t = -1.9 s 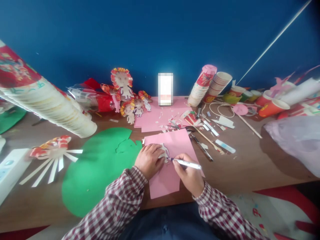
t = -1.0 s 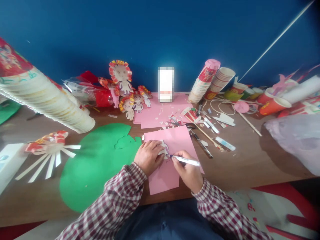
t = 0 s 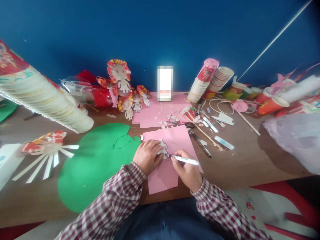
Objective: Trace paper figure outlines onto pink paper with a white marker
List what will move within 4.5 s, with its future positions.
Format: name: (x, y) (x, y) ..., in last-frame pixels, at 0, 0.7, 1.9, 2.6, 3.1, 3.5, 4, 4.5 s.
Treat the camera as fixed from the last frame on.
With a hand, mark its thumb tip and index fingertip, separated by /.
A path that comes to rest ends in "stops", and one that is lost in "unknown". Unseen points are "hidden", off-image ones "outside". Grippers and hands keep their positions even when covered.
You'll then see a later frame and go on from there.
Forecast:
white marker with purple tip: (184, 159) (184, 160) (185, 160) (186, 160) (186, 161) (187, 160) (194, 162) (187, 167)
right hand: (173, 157)/(173, 159) (173, 158)/(174, 160) (174, 159)/(175, 161) (175, 159)/(176, 161) (174, 160)/(175, 162) (174, 159)/(176, 162) (182, 158)/(181, 158) (173, 164)/(175, 165)

